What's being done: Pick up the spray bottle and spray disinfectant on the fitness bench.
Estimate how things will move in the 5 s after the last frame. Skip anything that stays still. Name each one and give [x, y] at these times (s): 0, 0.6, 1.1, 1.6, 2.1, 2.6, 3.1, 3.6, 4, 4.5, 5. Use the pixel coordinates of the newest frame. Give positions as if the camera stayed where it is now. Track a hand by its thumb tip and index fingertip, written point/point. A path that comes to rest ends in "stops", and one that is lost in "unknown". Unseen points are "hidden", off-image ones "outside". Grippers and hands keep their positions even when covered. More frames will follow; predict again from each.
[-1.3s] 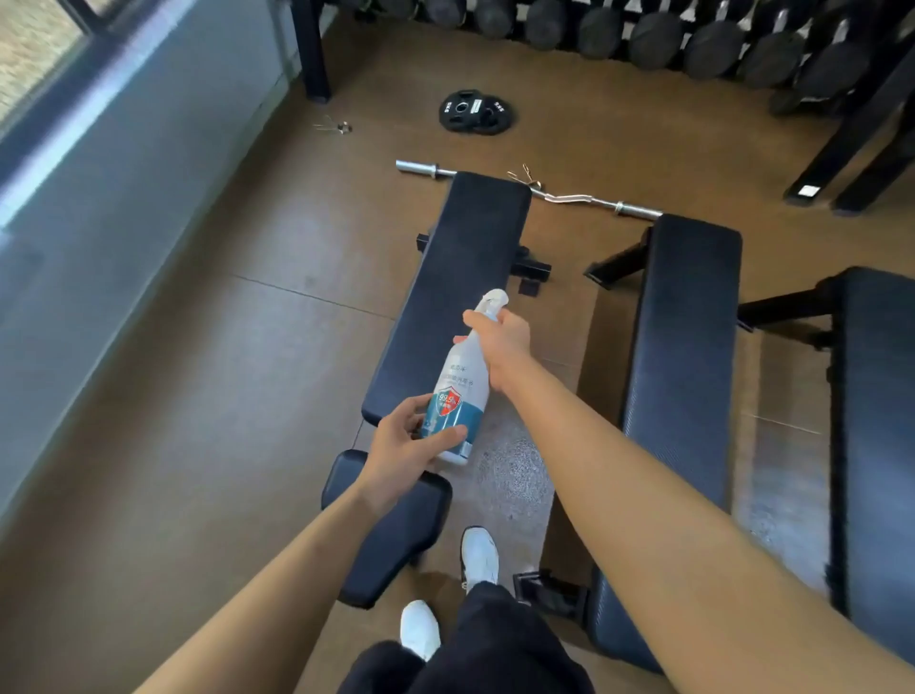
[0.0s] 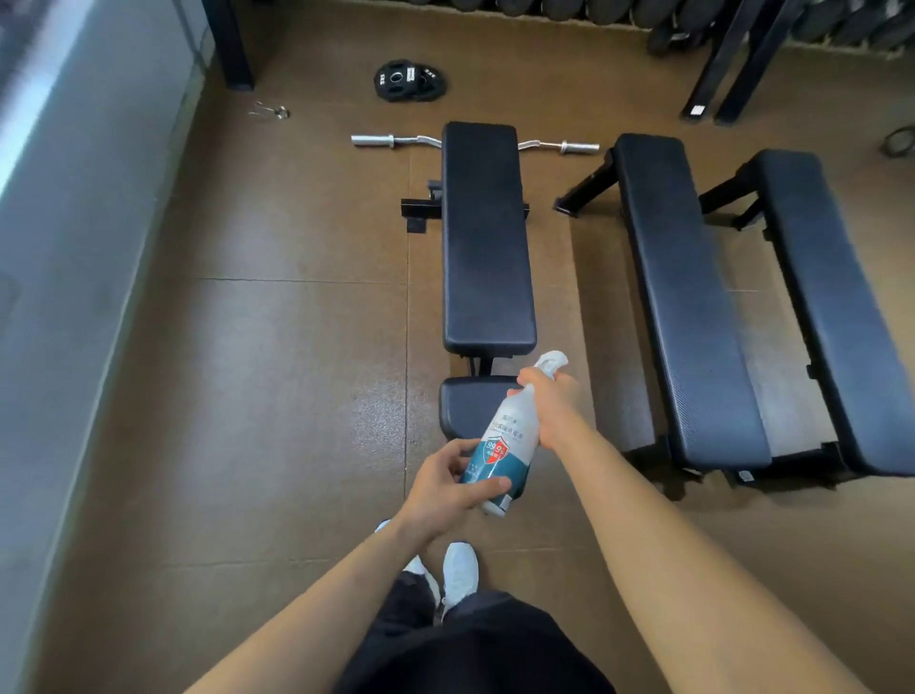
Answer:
white spray bottle with teal label: [510, 436] [457, 468] [221, 345] outside outside outside outside outside outside stops
left hand: [510, 483]/[489, 448] [435, 512]/[427, 476] [162, 398]/[163, 364] outside outside outside outside outside outside outside outside
right hand: [519, 373]/[527, 373] [479, 409]/[483, 411] [184, 282]/[225, 269] outside outside outside outside outside outside outside outside

